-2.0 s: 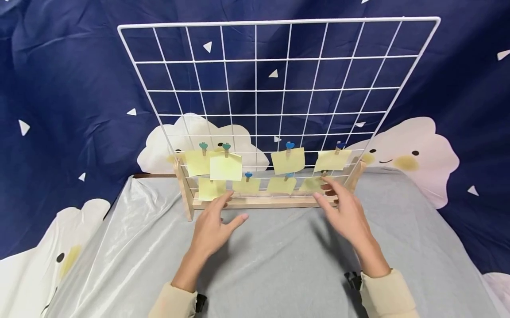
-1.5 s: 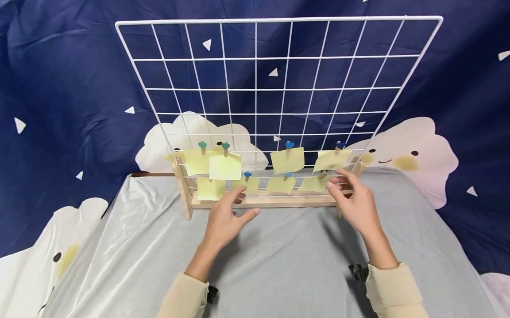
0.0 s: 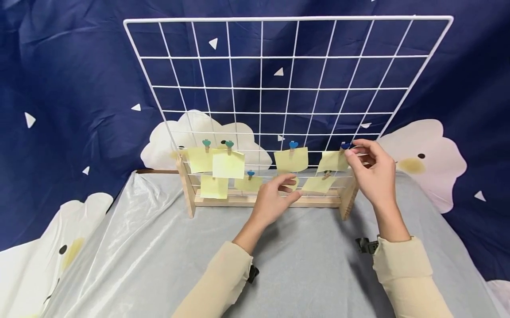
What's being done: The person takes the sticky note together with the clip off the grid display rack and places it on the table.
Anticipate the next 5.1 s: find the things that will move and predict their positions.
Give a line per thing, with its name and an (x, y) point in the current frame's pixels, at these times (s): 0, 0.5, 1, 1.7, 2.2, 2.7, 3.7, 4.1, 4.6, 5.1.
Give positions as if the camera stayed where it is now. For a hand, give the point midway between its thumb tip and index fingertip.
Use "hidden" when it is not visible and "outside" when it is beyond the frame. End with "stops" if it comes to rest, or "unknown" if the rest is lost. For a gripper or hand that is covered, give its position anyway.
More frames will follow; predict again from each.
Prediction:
left hand: (306, 184) (317, 179) (323, 175) (328, 172) (329, 173) (327, 173) (329, 172) (330, 172) (328, 171) (325, 171)

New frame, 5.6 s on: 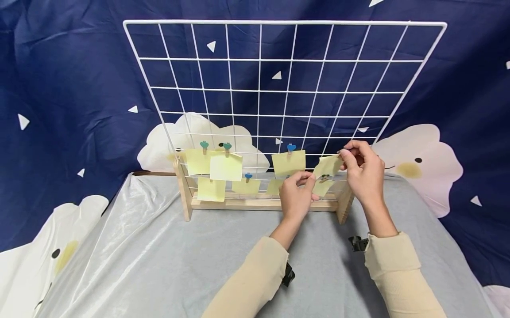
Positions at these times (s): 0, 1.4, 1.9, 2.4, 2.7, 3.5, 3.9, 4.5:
yellow sticky note: (327, 166) (271, 176) (248, 184) (218, 192) (208, 193) (187, 195) (175, 197) (165, 200)
dark blue wooden clip: (343, 153) (348, 151) (356, 155) (361, 163) (362, 166) (363, 180) (360, 187) (361, 191)
left hand: (320, 175) (265, 186) (241, 193) (211, 202) (201, 202) (181, 205) (169, 208) (160, 210)
right hand: (349, 149) (355, 146) (364, 151) (369, 160) (372, 163) (373, 178) (371, 183) (372, 187)

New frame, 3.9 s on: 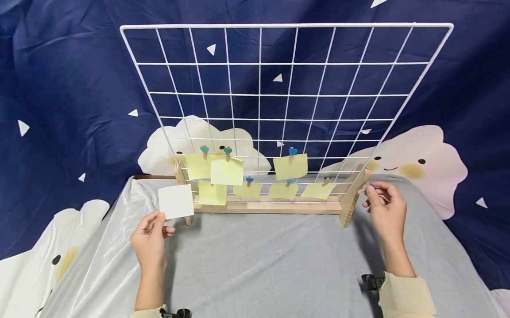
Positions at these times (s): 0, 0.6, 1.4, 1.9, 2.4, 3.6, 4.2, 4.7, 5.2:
yellow sticky note: (175, 201) (165, 204) (162, 199) (166, 201) stops
dark blue wooden clip: (363, 190) (364, 194) (367, 200) (365, 205) (364, 208) stops
left hand: (169, 212) (160, 214) (157, 207) (160, 209) stops
right hand: (375, 186) (375, 190) (377, 196) (375, 202) (373, 207) (373, 210) (374, 208) (375, 205) (374, 199)

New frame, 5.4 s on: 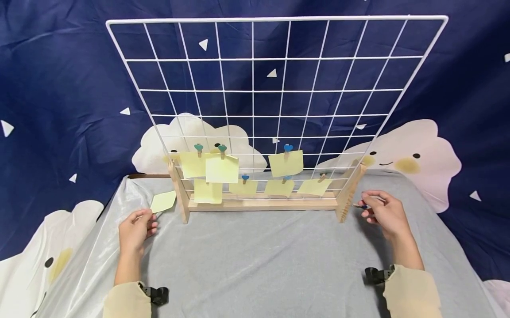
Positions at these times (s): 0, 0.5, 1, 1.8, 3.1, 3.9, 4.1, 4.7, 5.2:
left hand: (157, 210) (165, 207) (176, 205) (211, 203) (255, 192) (277, 181) (278, 179) (281, 175) (282, 175)
right hand: (368, 193) (365, 188) (358, 184) (339, 179) (315, 165) (305, 154) (302, 153) (293, 148) (292, 149)

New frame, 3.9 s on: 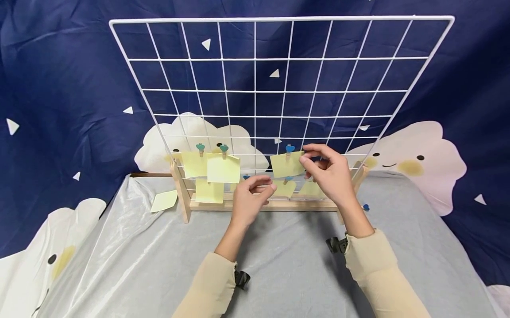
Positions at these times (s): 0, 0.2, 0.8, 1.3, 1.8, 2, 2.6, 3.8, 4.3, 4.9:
yellow sticky note: (287, 164) (287, 164) (287, 164) (287, 164) (282, 166) (282, 166) (282, 168) (275, 175) (262, 176) (241, 176)
bright blue wooden clip: (289, 151) (289, 151) (289, 151) (290, 150) (290, 150) (290, 150) (289, 153) (288, 155) (292, 156) (302, 161)
left hand: (279, 182) (280, 179) (283, 176) (283, 176) (286, 176) (287, 177) (286, 176) (273, 185) (259, 187) (237, 186)
right hand: (307, 154) (304, 153) (295, 149) (294, 150) (293, 148) (293, 149) (293, 150) (295, 150) (301, 152) (312, 157)

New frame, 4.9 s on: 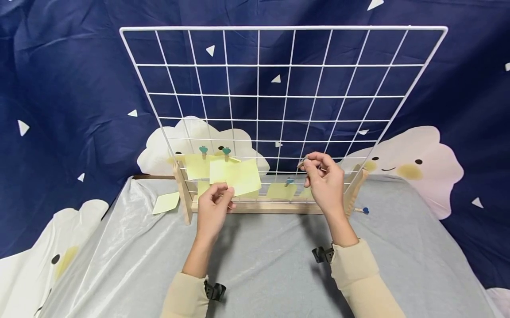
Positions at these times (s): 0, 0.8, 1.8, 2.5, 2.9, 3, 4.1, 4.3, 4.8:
yellow sticky note: (243, 178) (224, 181) (194, 187) (187, 194) (179, 198) (178, 198) (167, 205) (166, 204) (161, 209)
bright blue wooden clip: (302, 163) (318, 169) (336, 181) (351, 189) (355, 195) (356, 195) (363, 202) stops
left hand: (239, 188) (221, 191) (191, 197) (180, 204) (173, 207) (171, 207) (163, 214) (161, 214) (157, 217)
right hand: (312, 160) (327, 165) (346, 177) (360, 186) (364, 191) (364, 191) (371, 199) (372, 200) (374, 203)

